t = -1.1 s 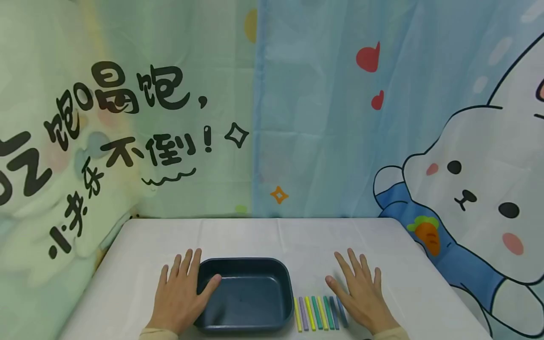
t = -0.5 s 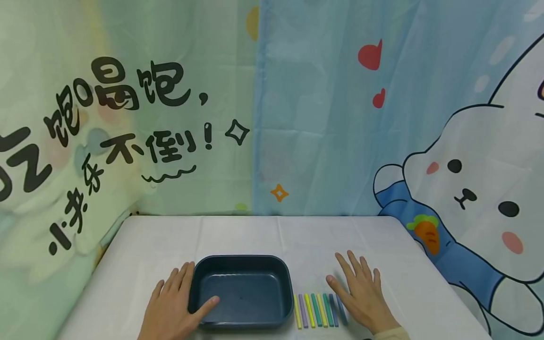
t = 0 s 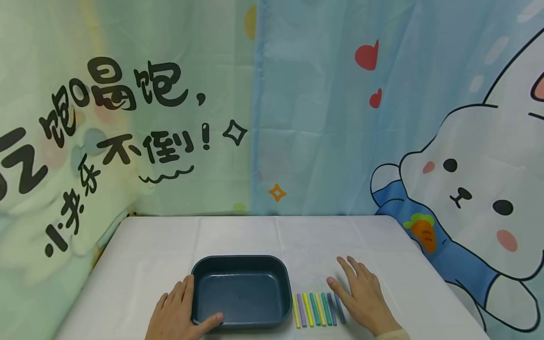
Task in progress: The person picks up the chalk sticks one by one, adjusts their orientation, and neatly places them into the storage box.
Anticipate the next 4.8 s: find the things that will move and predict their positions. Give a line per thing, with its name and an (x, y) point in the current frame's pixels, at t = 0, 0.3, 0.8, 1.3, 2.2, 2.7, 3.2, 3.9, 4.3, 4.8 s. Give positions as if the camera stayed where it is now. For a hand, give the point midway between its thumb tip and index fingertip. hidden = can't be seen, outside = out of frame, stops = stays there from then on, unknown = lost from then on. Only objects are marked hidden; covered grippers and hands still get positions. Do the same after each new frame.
blue chalk stick: (340, 309) (340, 309) (340, 309) (338, 307) (332, 292) (312, 279) (285, 270) (239, 271) (225, 277) (213, 287)
right hand: (347, 260) (353, 272) (354, 295) (351, 297) (347, 282) (327, 267) (303, 258) (260, 259) (246, 265) (235, 277)

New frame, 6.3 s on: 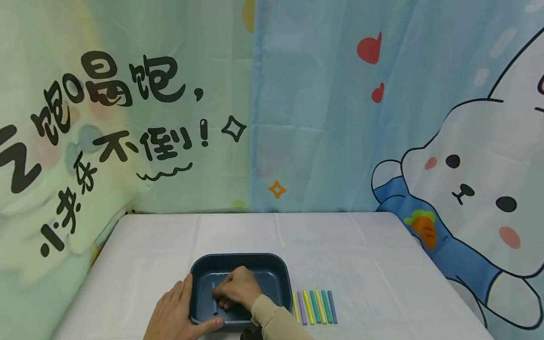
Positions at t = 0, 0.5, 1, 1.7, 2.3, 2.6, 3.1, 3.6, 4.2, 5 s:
right hand: (236, 285) (242, 279) (256, 275) (277, 269) (300, 262) (312, 265) (331, 268) (346, 278) (346, 288) (344, 290)

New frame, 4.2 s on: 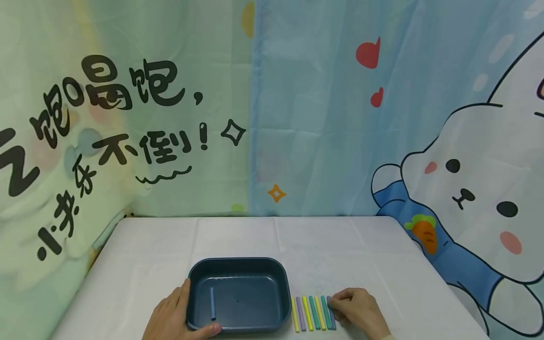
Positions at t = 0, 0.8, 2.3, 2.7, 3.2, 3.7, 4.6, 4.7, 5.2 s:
blue chalk stick: (332, 313) (332, 313) (323, 302) (311, 300) (304, 296) (292, 291) (257, 288) (252, 289) (234, 293)
right hand: (345, 293) (344, 295) (337, 283) (326, 280) (317, 276) (306, 269) (275, 268) (271, 269) (255, 274)

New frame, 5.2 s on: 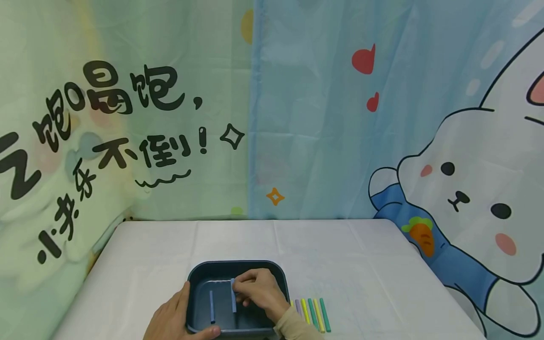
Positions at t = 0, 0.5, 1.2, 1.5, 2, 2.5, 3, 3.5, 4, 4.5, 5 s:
blue chalk stick: (233, 296) (223, 295) (218, 301) stops
right hand: (254, 277) (245, 278) (240, 284) (241, 284) (241, 286) (241, 286) (240, 282) (249, 280) (263, 275) (276, 273) (297, 269)

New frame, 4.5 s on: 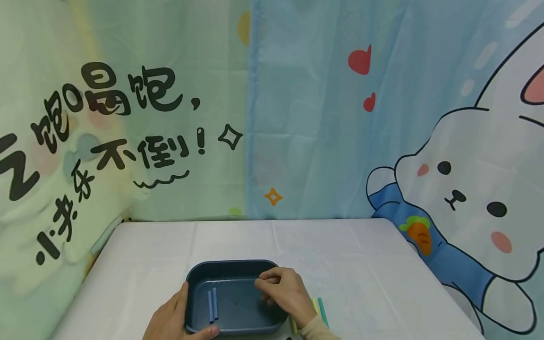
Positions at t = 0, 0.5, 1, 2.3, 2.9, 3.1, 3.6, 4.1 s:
right hand: (275, 273) (295, 268) (321, 274) (335, 296) stops

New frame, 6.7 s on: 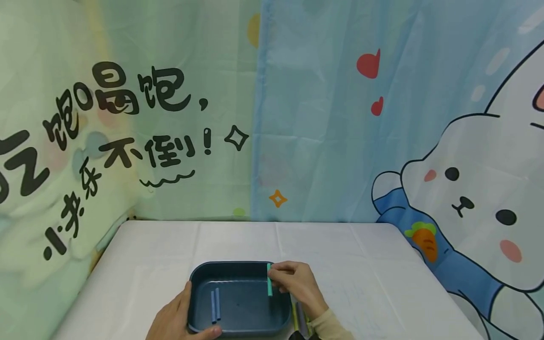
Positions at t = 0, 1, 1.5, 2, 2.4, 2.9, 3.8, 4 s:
green chalk stick: (269, 280) (234, 291) (225, 293) (222, 297) (223, 299) stops
right hand: (287, 262) (254, 275) (245, 276) (243, 281) (244, 285) (245, 286) (247, 287) (250, 286)

